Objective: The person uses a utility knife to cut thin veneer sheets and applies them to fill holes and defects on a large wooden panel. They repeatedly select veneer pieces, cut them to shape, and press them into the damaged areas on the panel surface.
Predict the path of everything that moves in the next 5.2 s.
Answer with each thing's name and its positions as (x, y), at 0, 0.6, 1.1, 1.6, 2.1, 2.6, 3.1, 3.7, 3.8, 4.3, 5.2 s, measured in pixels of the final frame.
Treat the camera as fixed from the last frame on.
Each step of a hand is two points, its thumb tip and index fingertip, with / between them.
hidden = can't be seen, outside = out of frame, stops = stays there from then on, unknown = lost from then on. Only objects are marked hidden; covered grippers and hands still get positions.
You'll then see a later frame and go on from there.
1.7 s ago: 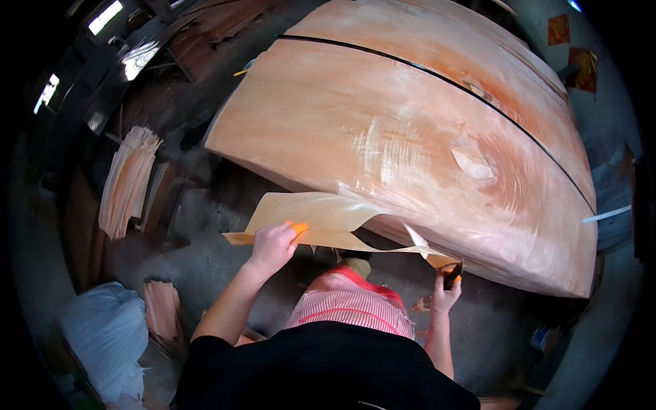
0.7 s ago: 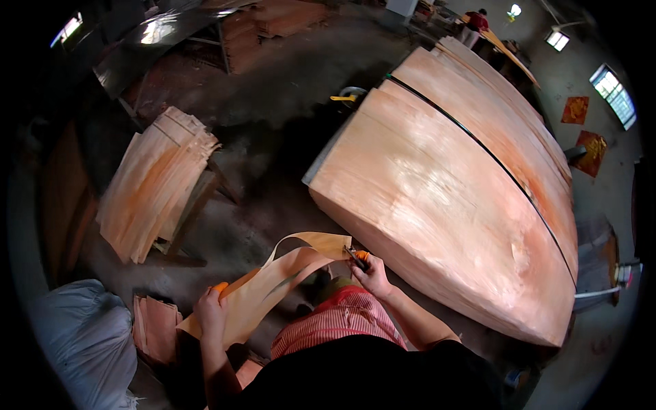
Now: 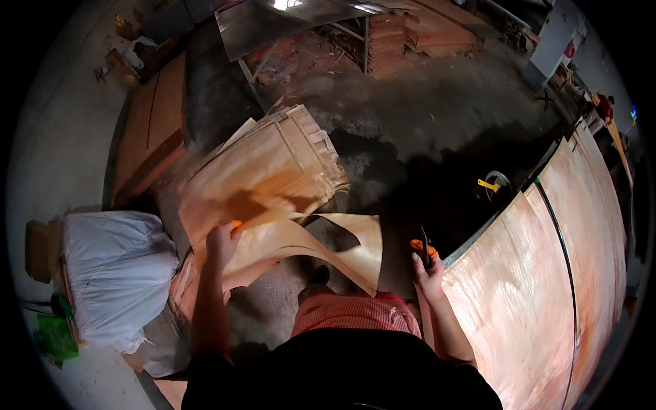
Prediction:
utility knife: (424, 249) (373, 277) (360, 321) (375, 409) outside outside hidden hidden hidden outside outside
veneer offcut with cut-out holes: (285, 238) (226, 158) hidden hidden hidden hidden hidden hidden hidden hidden hidden
left hand: (240, 230)/(237, 226) (210, 178)/(207, 177) (230, 171)/(220, 159) (348, 292)/(353, 283) (405, 360)/(409, 351) outside outside outside outside outside outside
right hand: (414, 257)/(417, 247) (366, 284)/(368, 279) (355, 325)/(362, 319) outside/(378, 406) outside outside unknown

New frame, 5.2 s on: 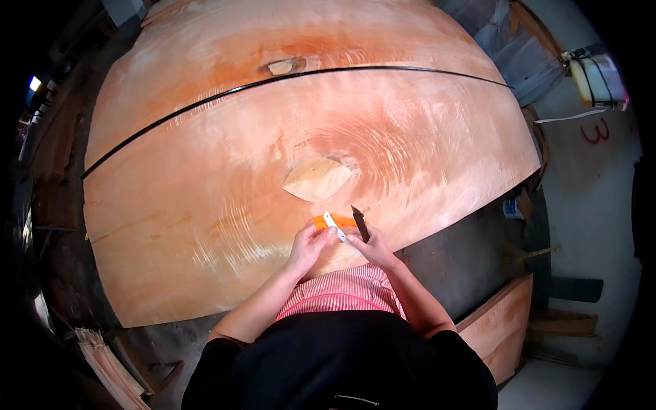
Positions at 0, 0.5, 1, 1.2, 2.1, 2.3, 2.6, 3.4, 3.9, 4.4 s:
utility knife: (361, 224) (370, 214) (369, 184) (366, 187) (385, 210) (378, 208) (378, 210) (369, 216) (367, 216) (364, 215)
white tape strip: (335, 228) (351, 217) (354, 184) (353, 188) (370, 209) (363, 209) (361, 208) (353, 216) (350, 217) (347, 216)
left hand: (332, 233)/(337, 225) (330, 212)/(320, 189) (350, 209)/(343, 183) (351, 208)/(346, 182) (305, 208)/(308, 207) (286, 207)/(296, 204) (301, 193)/(306, 199) (305, 187)/(305, 190) (311, 191)/(305, 193) (293, 191)/(281, 187)
right hand: (348, 235)/(347, 234) (361, 228)/(360, 232) (361, 193)/(360, 197) (357, 196)/(358, 200) (378, 214)/(375, 221) (370, 214)/(369, 221) (369, 215)/(364, 220) (361, 223)/(358, 228) (360, 223)/(356, 229) (357, 223)/(353, 229)

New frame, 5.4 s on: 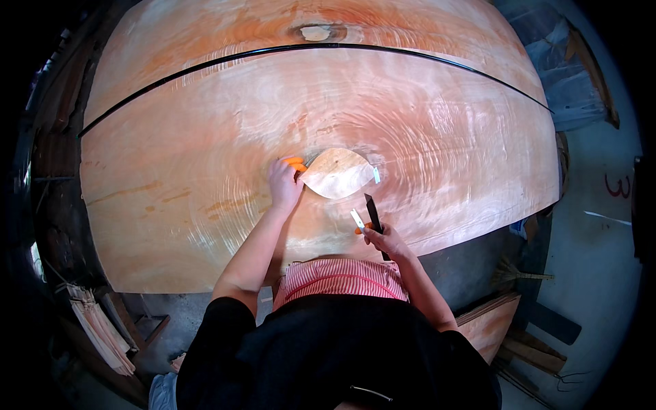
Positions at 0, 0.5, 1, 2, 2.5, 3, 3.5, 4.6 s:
utility knife: (375, 221) (377, 223) (374, 215) (367, 212) (366, 206) (340, 152) (369, 189) (330, 175)
white tape strip: (359, 220) (359, 221) (354, 213) (349, 210) (347, 203) (333, 165) (354, 189) (320, 183)
dark knot veneer cut-out: hidden (209, 117) (234, 106) stops
left hand: (300, 174)/(300, 170) (212, 156)/(201, 154) (311, 203)/(304, 182) (308, 206)/(302, 183) (316, 209)/(307, 180) (333, 184)/(325, 153) (335, 188)/(327, 162) (304, 206)/(285, 178)
right hand: (366, 230)/(361, 233) (366, 230)/(362, 233) (362, 223)/(361, 229) (357, 219)/(357, 224) (356, 211)/(355, 215) (332, 166)/(334, 170) (362, 195)/(362, 200) (325, 186)/(324, 182)

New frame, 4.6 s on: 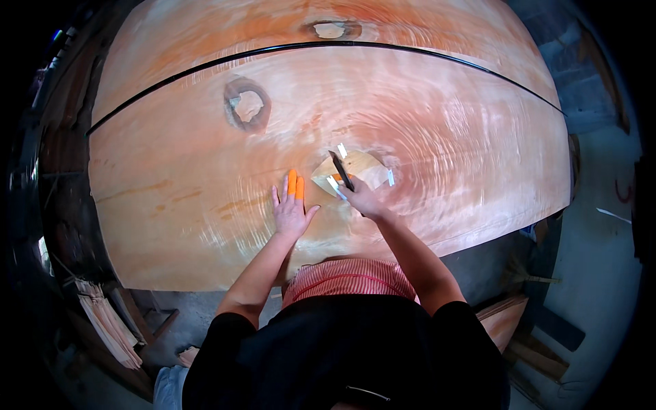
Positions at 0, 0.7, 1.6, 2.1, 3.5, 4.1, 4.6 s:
utility knife: (344, 176) (320, 170) (328, 167) (320, 171) (353, 224) (360, 221) (317, 300)
white tape strip: (334, 184) (315, 184) (320, 181) (314, 184) stops
right hand: (339, 188)/(338, 183) (321, 182)/(327, 178) (325, 180)/(328, 176) (321, 182)/(327, 178) (364, 234)/(365, 234) (368, 229)/(371, 230) (321, 306)/(317, 299)

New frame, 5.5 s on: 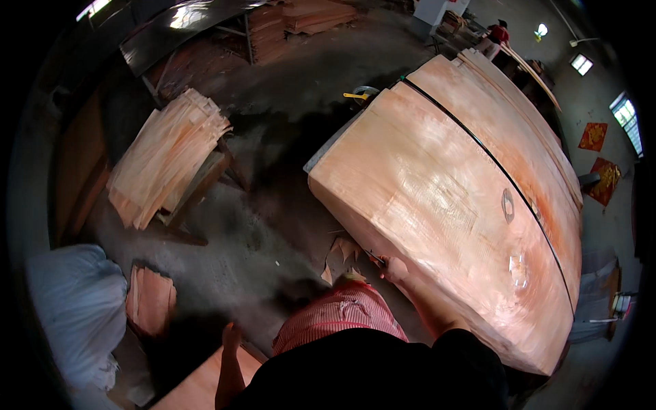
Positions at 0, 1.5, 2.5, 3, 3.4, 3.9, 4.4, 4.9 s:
utility knife: (375, 259) (355, 164) (358, 166) (361, 165) (360, 167) (361, 168) (363, 109) (378, 132)
long black rod: (507, 179) (507, 179) (449, 184) (450, 139) (442, 112) (442, 141) (440, 156) (432, 168)
large veneer sheet: (456, 220) (456, 220) (456, 220) (456, 220) (456, 220) (456, 220) (456, 220) (437, 231)
left hand: (239, 325)/(235, 323) (404, 97)/(414, 90) (316, 101)/(315, 99) (331, 95)/(323, 97) (340, 91)/(336, 90) (338, 108)/(336, 108) (322, 116)/(324, 122) (306, 121)/(314, 125)
right hand: (382, 267)/(375, 259) (357, 164)/(359, 168) (360, 163)/(368, 166) (364, 163)/(372, 165) (363, 166)/(370, 169) (364, 168)/(374, 169) (365, 112)/(374, 106) (372, 129)/(384, 130)

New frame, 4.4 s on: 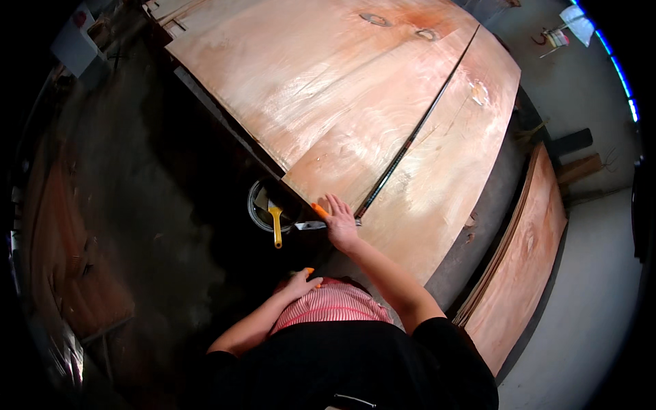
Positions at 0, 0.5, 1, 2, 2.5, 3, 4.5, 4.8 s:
utility knife: (324, 224) (378, 215) (426, 300) (403, 275) (469, 323) (494, 371) (513, 381) (517, 380)
leaf-shaped veneer patch: (479, 93) (479, 93) hidden hidden hidden (581, 264) (569, 313) (567, 311)
long black rod: (410, 140) (417, 155) (364, 278) (390, 302) (443, 343) (485, 383) (504, 391) (509, 389)
large veneer sheet: (420, 149) (435, 157) (445, 170) (466, 172) (487, 213) (510, 263) (525, 306) (527, 306)
left hand: (321, 279)/(313, 270) (326, 298)/(319, 284) (346, 295)/(343, 285) (379, 318)/(380, 299) (423, 306)/(418, 303) (452, 312)/(444, 310) (474, 334)/(474, 334) (476, 338)/(476, 338)
right hand: (329, 222)/(319, 204) (371, 222)/(374, 205) (426, 293)/(427, 287) (394, 276)/(400, 274) (462, 320)/(460, 321) (499, 368)/(496, 373) (510, 380)/(508, 383) (514, 378)/(513, 381)

